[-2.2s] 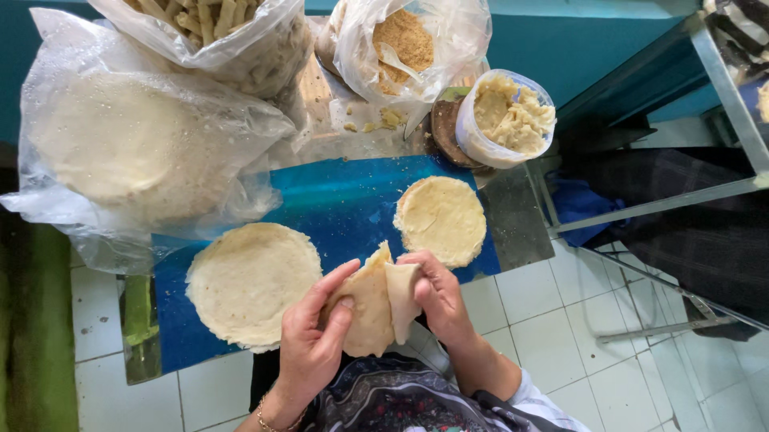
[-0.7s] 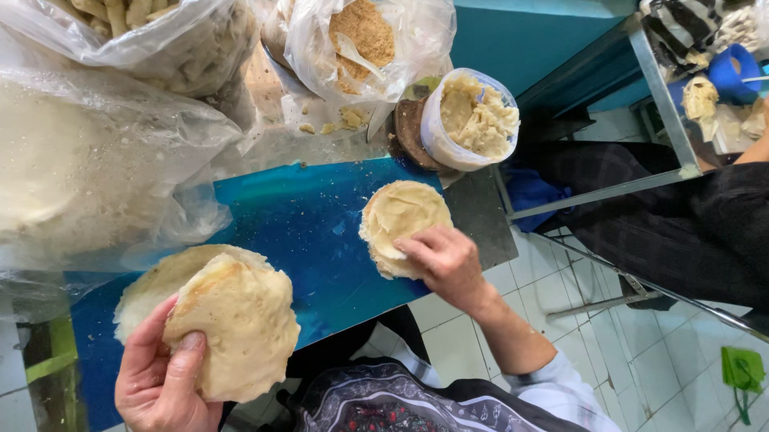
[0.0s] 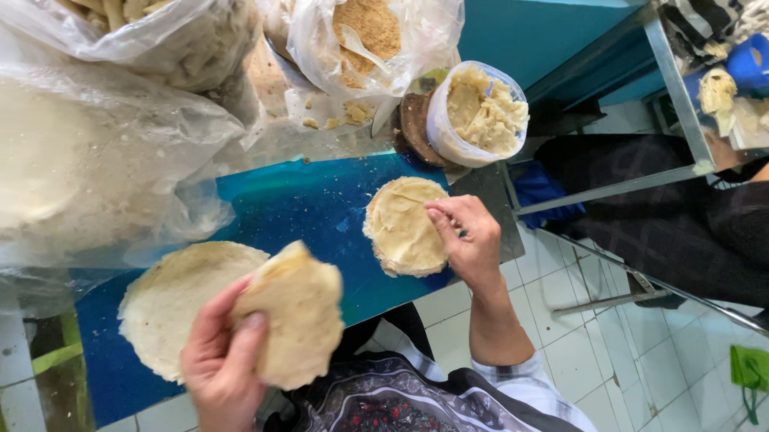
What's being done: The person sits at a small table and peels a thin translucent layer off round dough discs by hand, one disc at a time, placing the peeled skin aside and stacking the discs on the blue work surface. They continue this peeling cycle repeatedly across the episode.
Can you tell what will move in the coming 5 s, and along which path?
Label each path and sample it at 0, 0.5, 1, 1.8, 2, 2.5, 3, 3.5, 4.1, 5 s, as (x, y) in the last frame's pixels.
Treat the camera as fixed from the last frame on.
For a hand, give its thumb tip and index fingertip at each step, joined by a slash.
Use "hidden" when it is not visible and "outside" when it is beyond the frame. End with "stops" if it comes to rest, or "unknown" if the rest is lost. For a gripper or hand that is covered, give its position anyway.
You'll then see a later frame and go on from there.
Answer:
thin stack of yellowish dough discs: (293, 314) (260, 261) stops
left hand: (254, 317)/(240, 282) (359, 282)/(375, 238) (404, 264)/(404, 228) (402, 270)/(403, 226) (396, 281)/(397, 234) (396, 294)/(400, 255) (410, 248)/(402, 209) stops
right hand: (429, 212)/(429, 204) (424, 194)/(428, 184) (417, 189)/(423, 183) (409, 193)/(405, 181) (411, 188)/(410, 178) (429, 243)/(433, 234) (407, 190)/(406, 181) (414, 195)/(418, 187) (407, 186)/(412, 182) (403, 180)/(409, 176)

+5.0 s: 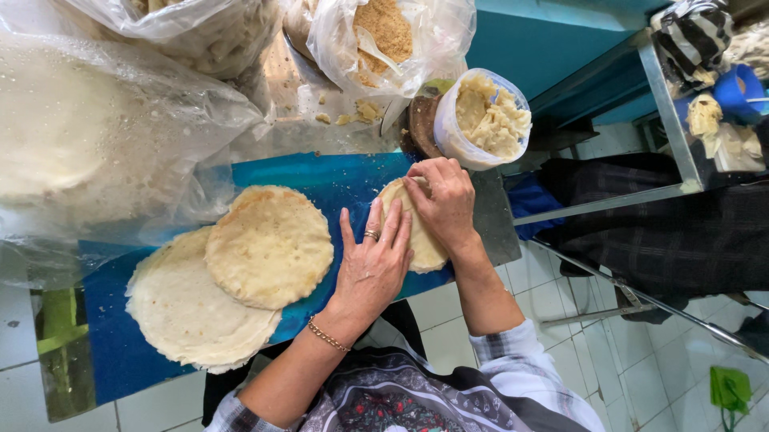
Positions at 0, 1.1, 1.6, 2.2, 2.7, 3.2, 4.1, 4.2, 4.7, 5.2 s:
thin stack of yellowish dough discs: (269, 246) (269, 246) (272, 246) (305, 232) (315, 247) (317, 245) (311, 257) (316, 258) (333, 271) (334, 279)
left hand: (408, 251)/(404, 214) (390, 285)/(401, 256) (242, 313)/(233, 287) (284, 260)/(314, 227) (286, 275)/(327, 240) (347, 298)/(342, 251) (335, 300)/(332, 254) (338, 302)/(336, 254) (318, 287)/(334, 262) (330, 297)/(332, 294)
right hand: (405, 180)/(412, 176) (445, 219)/(448, 212) (303, 300)/(294, 276) (329, 275)/(326, 261) (339, 294)/(342, 276) (343, 282)/(339, 278) (353, 287)/(348, 283) (356, 285)/(349, 282) (337, 290)/(350, 272) (354, 287)/(355, 278)

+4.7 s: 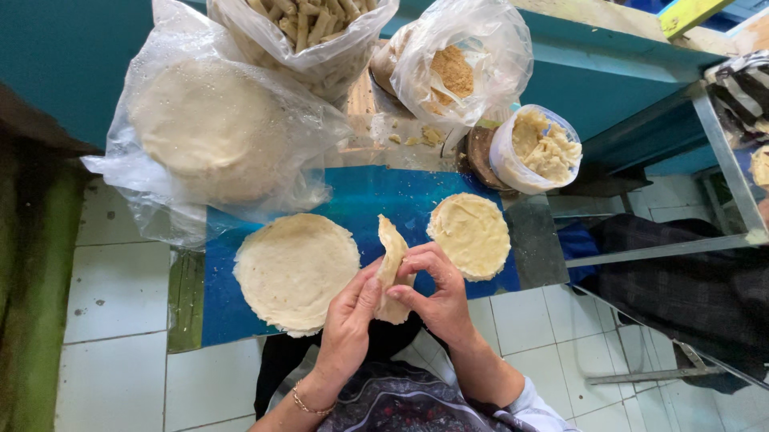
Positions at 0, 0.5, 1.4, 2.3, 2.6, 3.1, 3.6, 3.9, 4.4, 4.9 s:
thin stack of yellowish dough discs: (392, 266) (392, 272) (403, 281) (363, 278) (371, 290) (348, 286) (262, 298) (264, 300) (271, 299) (298, 295)
thin round dough skin: hidden hidden (426, 290) (420, 281) (419, 288) (431, 283) (528, 212) (464, 223) (465, 230) (467, 234)
left hand: (372, 285)/(387, 266) (383, 295)/(384, 293) (398, 301)/(394, 296) (345, 292)/(337, 283) (353, 301)/(348, 294) (312, 299)/(310, 291) (229, 308)/(222, 298) (234, 312)/(227, 310) (243, 310)/(236, 310) (266, 302)/(264, 296)
right hand: (390, 290)/(403, 275) (405, 289)/(406, 281) (420, 284)/(414, 269) (426, 261)/(428, 244) (429, 262)/(422, 258) (464, 256)/(457, 253) (533, 200)/(535, 200) (456, 251)/(453, 241) (458, 270)/(455, 253) (435, 287)/(453, 256)

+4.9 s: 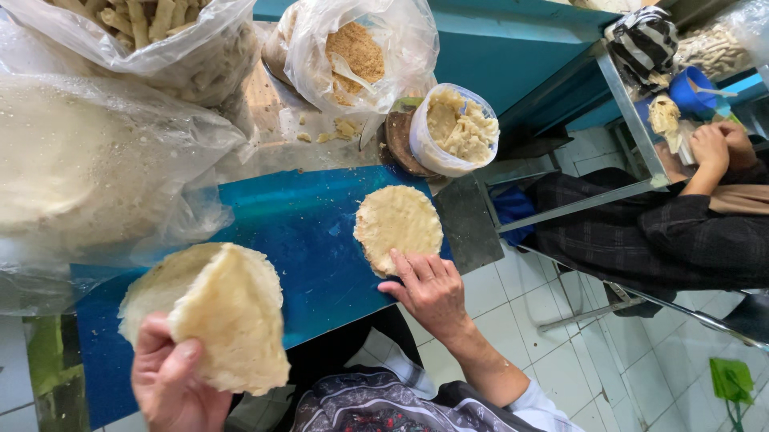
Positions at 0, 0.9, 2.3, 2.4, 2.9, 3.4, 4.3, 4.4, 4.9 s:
thin stack of yellowish dough discs: (233, 322) (334, 286) (339, 274) (348, 273) (343, 280) (340, 288) (344, 293) (343, 288) (321, 304)
thin round dough skin: hidden hidden (359, 297) (366, 292) (363, 289) (363, 290) (371, 280) (372, 277) (382, 270)
left hand: (189, 344)/(186, 339) (315, 285)/(317, 279) (338, 295)/(330, 267) (348, 302)/(343, 270) (347, 297)/(338, 272) (336, 300)/(333, 291) (338, 290)/(334, 272) (335, 287)/(330, 273) (294, 310)/(290, 294)
right hand: (381, 285)/(394, 250) (363, 313)/(371, 284) (368, 290)/(365, 271) (354, 309)/(366, 279) (364, 281)/(358, 273) (372, 280)/(363, 271) (378, 263)/(368, 262) (387, 257)/(373, 252) (415, 239)/(391, 223)

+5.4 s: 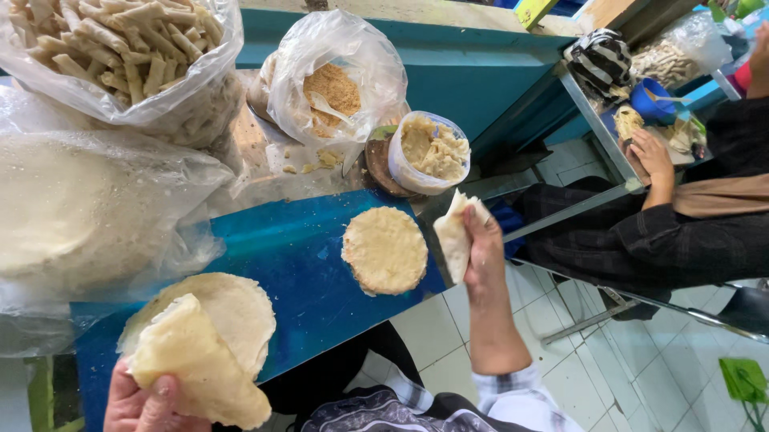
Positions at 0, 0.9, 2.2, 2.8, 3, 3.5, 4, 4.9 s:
thin stack of yellowish dough discs: (196, 364) (217, 371) (231, 370) (237, 369) (276, 338) (322, 303) (331, 289) (337, 288)
thin round dough skin: (454, 236) (387, 241) (387, 246) stops
left hand: (173, 374)/(161, 348) (183, 392)/(168, 371) (197, 387)/(181, 367) (204, 380)/(190, 357) (249, 351)/(241, 326) (295, 310)/(308, 285) (326, 322)/(319, 281) (342, 322)/(333, 310)
right hand: (473, 206)/(461, 204) (365, 260)/(372, 248) (403, 291)/(409, 278) (420, 279)/(425, 265) (420, 266)/(424, 258) (327, 321)/(335, 301) (340, 329)/(346, 308) (358, 315)/(355, 307)

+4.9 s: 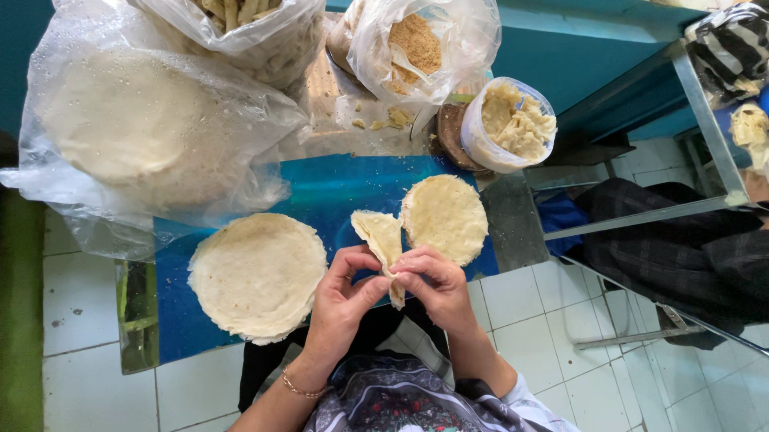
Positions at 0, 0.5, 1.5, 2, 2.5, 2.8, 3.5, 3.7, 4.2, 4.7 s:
thin stack of yellowish dough discs: (383, 250) (383, 251) (393, 274) (384, 251) (327, 265) (327, 276) (295, 284) (304, 295) (241, 315) (281, 258)
thin round dough skin: hidden hidden hidden hidden (355, 267) (372, 272) (402, 262) (411, 266) (441, 240) (464, 253)
left hand: (384, 283)/(377, 269) (388, 288)/(382, 278) (384, 286)/(382, 286) (396, 284)/(387, 278) (322, 277)/(320, 277) (310, 289)/(303, 286) (241, 312)/(240, 302) (251, 307)/(251, 287) (221, 293)/(221, 282) (242, 248)/(229, 249)
right hand: (400, 280)/(398, 272) (405, 278)/(402, 268) (406, 289)/(402, 284) (397, 276)/(399, 273) (359, 230)/(349, 217) (368, 238)/(377, 231) (434, 232)/(438, 226) (439, 234)/(443, 227) (457, 218)/(463, 215) (493, 230)/(489, 225)

